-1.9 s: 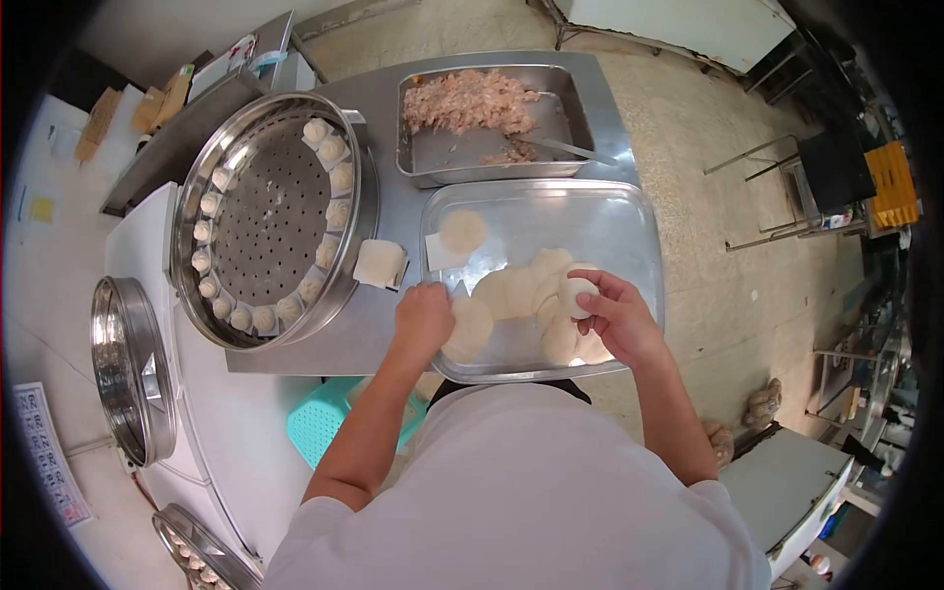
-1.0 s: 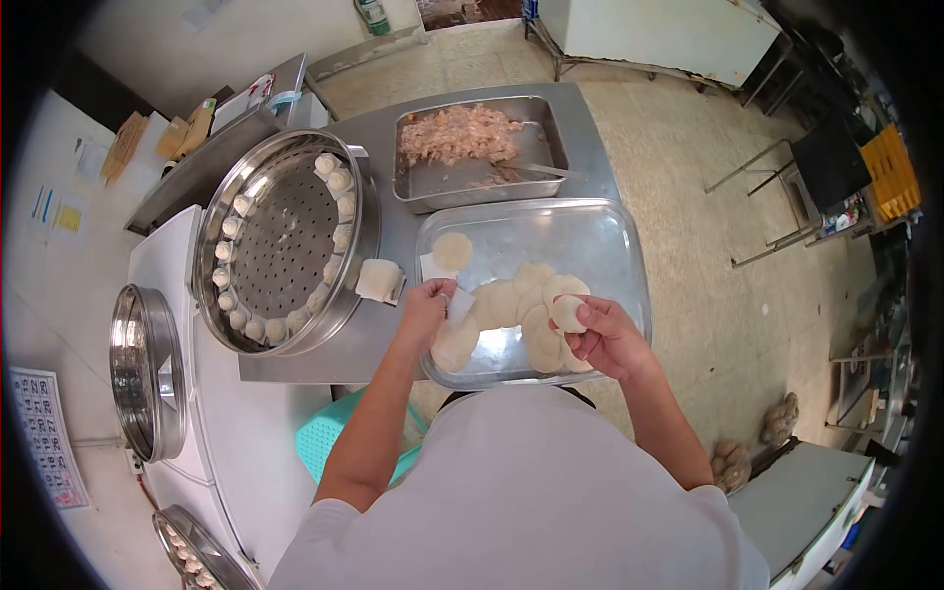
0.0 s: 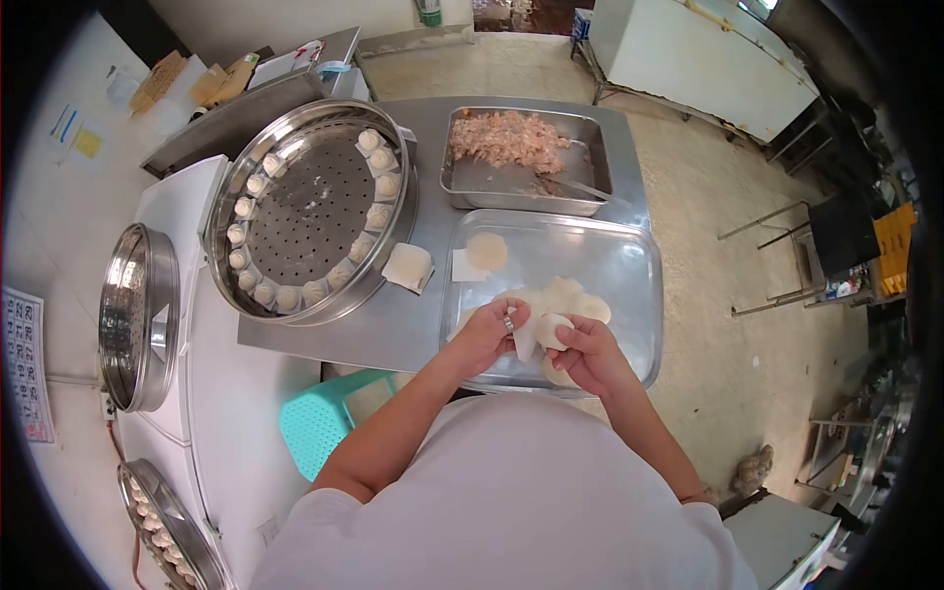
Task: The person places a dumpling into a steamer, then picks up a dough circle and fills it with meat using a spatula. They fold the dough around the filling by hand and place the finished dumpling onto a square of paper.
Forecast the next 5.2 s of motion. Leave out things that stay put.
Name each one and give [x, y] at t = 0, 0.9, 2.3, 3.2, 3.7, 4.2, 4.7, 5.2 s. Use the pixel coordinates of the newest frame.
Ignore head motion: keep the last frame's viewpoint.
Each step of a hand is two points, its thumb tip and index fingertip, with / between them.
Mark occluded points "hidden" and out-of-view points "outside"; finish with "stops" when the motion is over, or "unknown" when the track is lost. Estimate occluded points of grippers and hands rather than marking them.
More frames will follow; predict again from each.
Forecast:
pleated white dumpling: [553, 330] [579, 260] [529, 259] [517, 248] [352, 160] [279, 144] [284, 147] [287, 147]
white paper square: [525, 338] [537, 255] [520, 261] [502, 245] [328, 164] [260, 152] stops
left hand: [527, 310]/[530, 313] [530, 265]/[529, 259] [498, 267]/[506, 241] [450, 329]/[447, 315] [349, 348]/[350, 340] [245, 275]/[240, 266] stops
right hand: [562, 326]/[543, 322] [573, 259]/[573, 247] [534, 262]/[541, 236] [518, 243]/[511, 234] [348, 159]/[353, 149] [277, 147]/[281, 136] [284, 146]/[286, 140] [286, 145]/[287, 139]

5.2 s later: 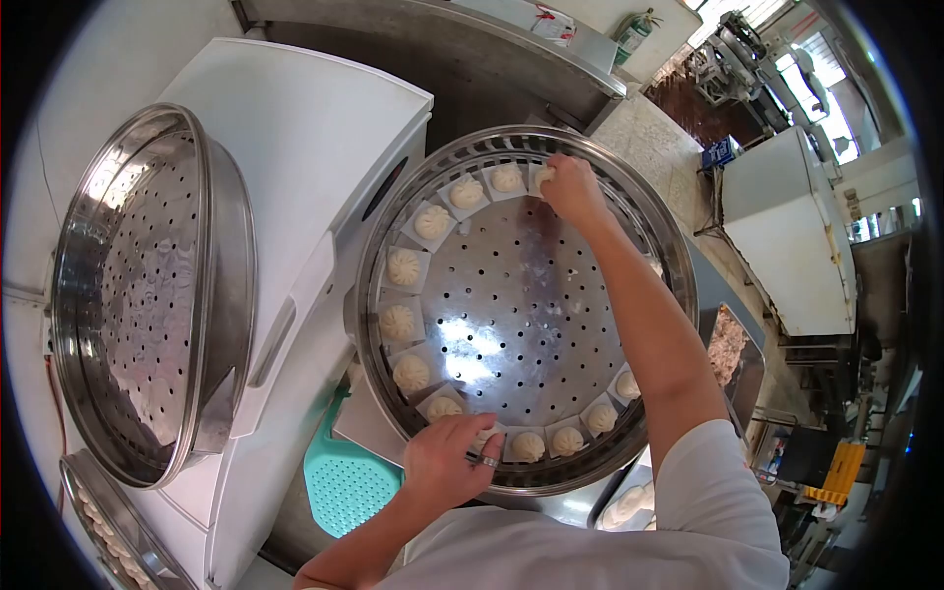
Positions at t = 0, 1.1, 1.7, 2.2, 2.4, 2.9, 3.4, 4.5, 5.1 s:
white paper square: [537, 181] [557, 193] stops
round dough wrapper: hidden hidden hidden hidden [678, 498] [699, 525] [680, 540] [671, 513] [669, 499]
left hand: [496, 436]/[491, 422] [634, 499]/[631, 491] [669, 519]/[671, 506] [653, 536]/[653, 522] [648, 532]/[648, 519] [661, 520]/[656, 508] [681, 539]/[679, 531] [680, 511]/[672, 504] [677, 501]/[673, 493]
right hand: [550, 178]/[548, 164] [735, 511]/[727, 519] [651, 586]/[647, 586] [674, 522]/[687, 505] [667, 507]/[673, 492] [706, 520]/[706, 521] [697, 535]/[690, 534] [749, 475]/[752, 465] [740, 432]/[740, 428]

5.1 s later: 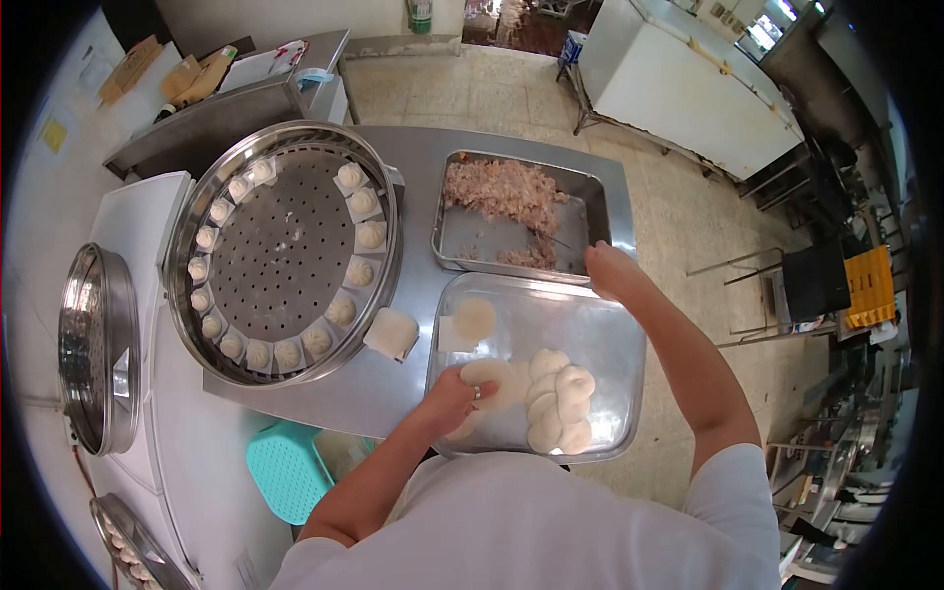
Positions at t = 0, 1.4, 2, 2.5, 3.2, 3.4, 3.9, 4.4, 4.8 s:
round dough wrapper: [488, 382] [475, 361] [466, 361] [469, 354] [457, 338] [448, 301] [457, 293] [447, 312] [457, 308]
flat metal spatula: [568, 245] [522, 233] [524, 221] [523, 248] [498, 252] [505, 247] [522, 233] [500, 241] [528, 247]
scoop of minced meat: hidden hidden hidden hidden [451, 233] [461, 219] [483, 225] [467, 243] [469, 238]
left hand: [496, 381]/[500, 375] [478, 346]/[494, 345] [466, 347]/[481, 343] [468, 338]/[483, 335] [444, 314]/[468, 318] [424, 280]/[452, 278] [431, 271]/[456, 268] [423, 294]/[444, 288] [433, 288]/[453, 286]
right hand: [596, 270]/[596, 266] [551, 243]/[543, 239] [550, 235]/[537, 225] [551, 250]/[540, 246] [520, 249]/[508, 244] [535, 252]/[521, 241] [558, 251]/[546, 239] [544, 246]/[523, 234] [558, 250]/[545, 241]

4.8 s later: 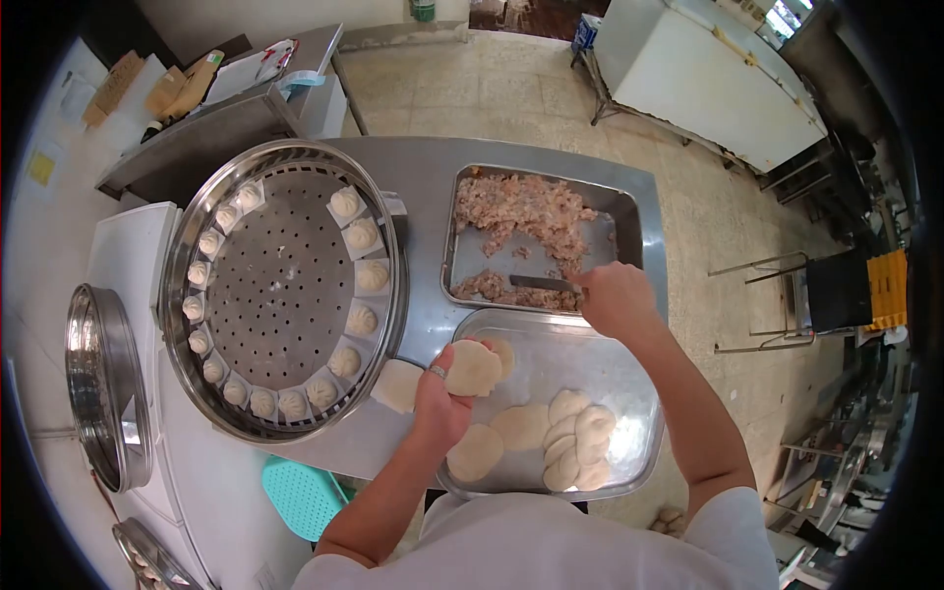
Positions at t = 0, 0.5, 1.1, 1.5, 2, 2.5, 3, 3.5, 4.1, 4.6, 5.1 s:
round dough wrapper: [472, 369] [460, 369] [472, 349] [507, 305] [528, 342] [530, 371] [525, 404] [510, 404] [483, 387] [472, 380] [462, 363]
flat metal spatula: [552, 285] [506, 294] [534, 298] [541, 334] [589, 378] [620, 401] [579, 422] [567, 433] [600, 288] [549, 259] [533, 274]
scoop of minced meat: [484, 286] [467, 291] [488, 275] [503, 309] [522, 342] [528, 372] [527, 422] [515, 424] [486, 384] [474, 381] [462, 360]
left hand: [444, 347]/[467, 342] [431, 349]/[453, 341] [443, 328]/[468, 320] [476, 287]/[502, 275] [496, 318]/[525, 312] [496, 331]/[542, 343] [499, 354]/[542, 384] [483, 358]/[526, 385] [488, 376]/[493, 363] [478, 374]/[480, 359] [473, 364]/[475, 349]
right hand: [588, 300]/[573, 286] [542, 299]/[524, 292] [573, 316]/[555, 300] [584, 385]/[573, 365] [619, 415]/[616, 397] [650, 422]/[647, 412] [631, 429]/[620, 426] [625, 437]/[613, 436] [649, 336]/[639, 318] [594, 291]/[575, 268] [589, 296]/[570, 284]

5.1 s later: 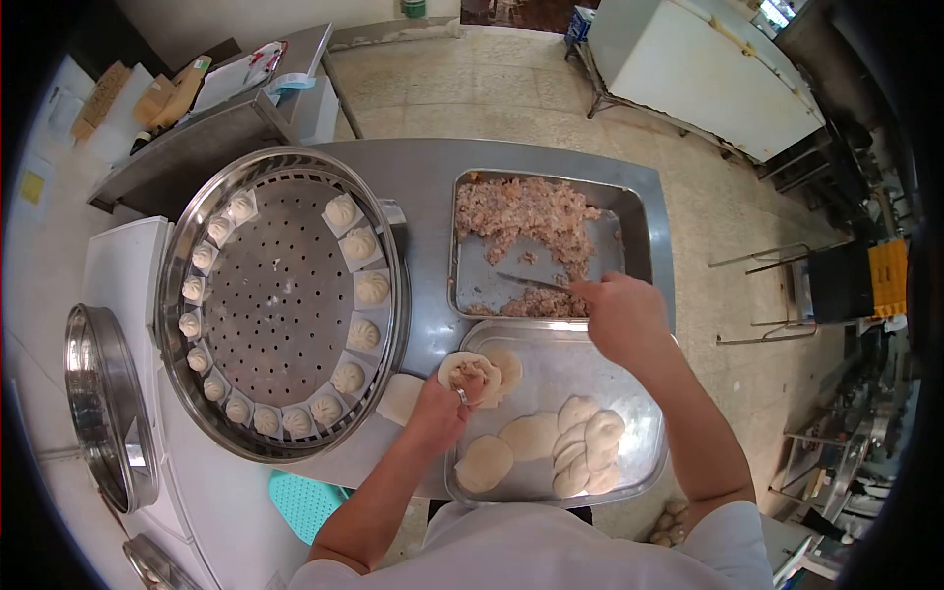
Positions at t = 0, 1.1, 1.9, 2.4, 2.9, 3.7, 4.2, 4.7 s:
round dough wrapper: [469, 378] [480, 436] [594, 506] [611, 518] [579, 512] [541, 504] [553, 525] [558, 530]
flat metal spatula: [541, 285] [600, 310] stops
scoop of minced meat: [469, 375] [480, 433] [595, 503] [611, 517] [580, 511] [542, 501] [550, 524] [555, 530]
left hand: [481, 380]/[482, 362] [485, 432]/[494, 417] [607, 512]/[608, 493] [622, 520]/[618, 500] [590, 516]/[588, 496] [545, 504]/[554, 488] [563, 529]/[569, 513] [568, 532]/[573, 518]
right hand: [599, 307]/[579, 294] [533, 453]/[524, 448] [618, 503]/[605, 502] [632, 514]/[622, 517] [604, 511]/[597, 510] [566, 508]/[566, 505] [579, 524]/[575, 514] [586, 533]/[584, 525]

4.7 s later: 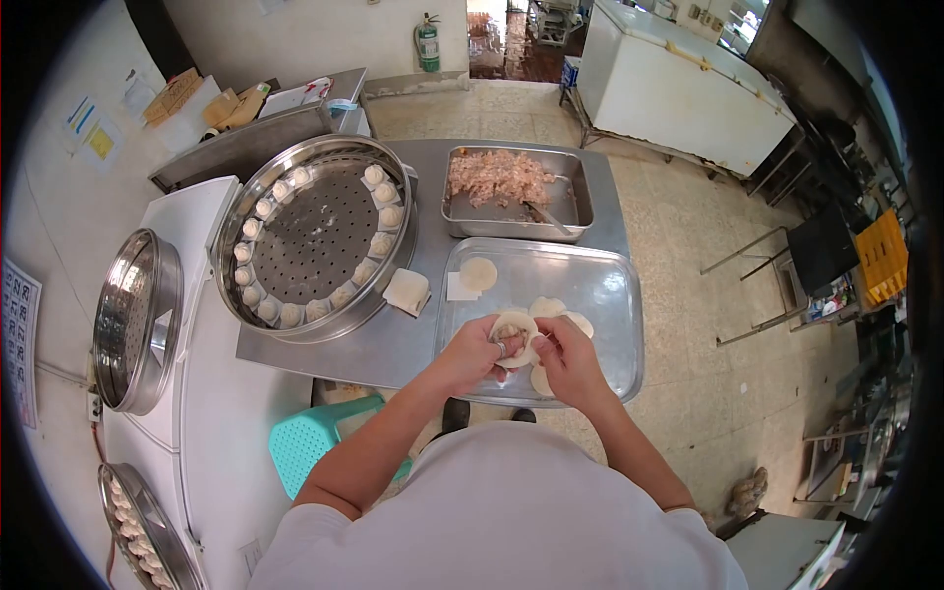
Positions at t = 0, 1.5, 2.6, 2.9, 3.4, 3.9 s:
round dough wrapper: [515, 338] [514, 336] [517, 337] [517, 337] [522, 314] [528, 314]
left hand: [523, 338]/[529, 334] [522, 332]/[525, 325] [523, 330]/[527, 329] [523, 334]/[526, 325] [503, 280]/[528, 302] [515, 286]/[525, 305]

